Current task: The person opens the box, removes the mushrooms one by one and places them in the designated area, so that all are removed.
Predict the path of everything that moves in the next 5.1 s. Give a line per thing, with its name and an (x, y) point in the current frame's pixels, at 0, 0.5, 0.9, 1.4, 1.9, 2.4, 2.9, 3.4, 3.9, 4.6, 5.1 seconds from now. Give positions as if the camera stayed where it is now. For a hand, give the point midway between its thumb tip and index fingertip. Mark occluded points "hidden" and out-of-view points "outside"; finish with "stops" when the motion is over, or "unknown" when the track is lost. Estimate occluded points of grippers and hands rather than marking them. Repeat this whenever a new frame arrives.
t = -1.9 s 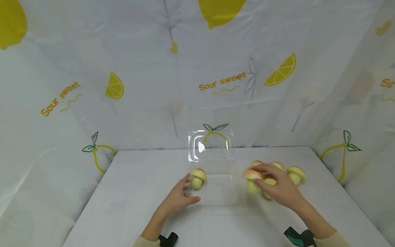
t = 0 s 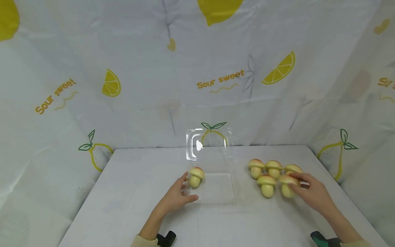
right hand: (295, 180) (292, 183) (292, 183) (294, 181) (286, 178) (272, 177) (258, 180) (245, 182) (234, 182) (221, 180) (216, 175)

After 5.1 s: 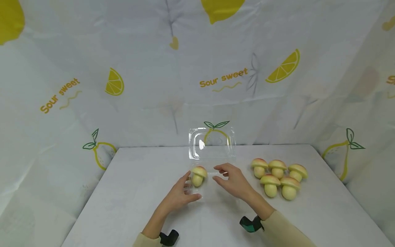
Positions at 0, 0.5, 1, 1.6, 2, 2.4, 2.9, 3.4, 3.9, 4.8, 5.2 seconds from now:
pale yellow toy mushroom with reddish cap: (199, 176) (199, 176) (199, 176) (199, 177) (199, 177) (199, 177) (203, 177) (209, 176) (220, 173) (244, 171) (254, 171)
right hand: (218, 174) (212, 170) (205, 170) (201, 171) (203, 171) (202, 172) (206, 170) (212, 169) (223, 167) (248, 165) (259, 166)

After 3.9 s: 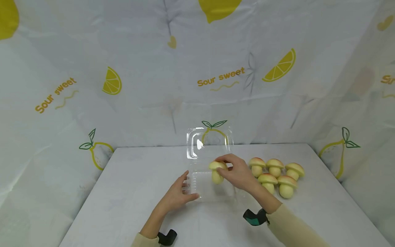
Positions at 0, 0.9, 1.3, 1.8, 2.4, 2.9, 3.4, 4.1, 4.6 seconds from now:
pale yellow toy mushroom with reddish cap: (218, 172) (242, 170) (252, 170) (265, 170) (285, 172) (299, 174) (306, 179) (307, 185) (307, 188)
right hand: (221, 166) (246, 164) (256, 165) (272, 164) (294, 167) (311, 170) (316, 173) (317, 179) (315, 181)

